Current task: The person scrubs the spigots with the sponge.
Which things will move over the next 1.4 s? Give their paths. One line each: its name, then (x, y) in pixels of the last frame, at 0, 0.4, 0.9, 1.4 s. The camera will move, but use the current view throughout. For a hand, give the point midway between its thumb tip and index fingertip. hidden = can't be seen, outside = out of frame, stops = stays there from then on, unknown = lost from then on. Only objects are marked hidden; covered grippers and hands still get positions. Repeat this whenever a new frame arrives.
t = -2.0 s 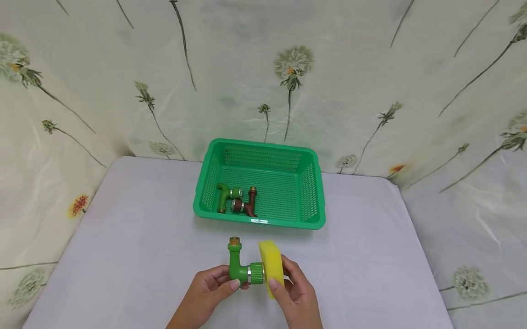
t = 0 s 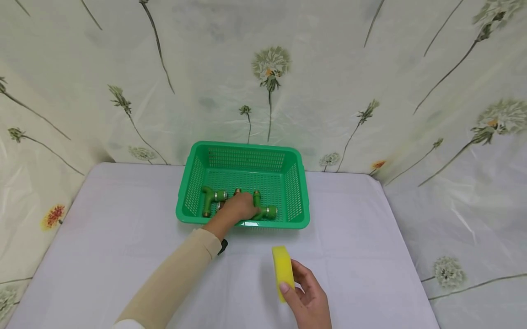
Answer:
left hand: (266, 210) (268, 213) (267, 211) (249, 204)

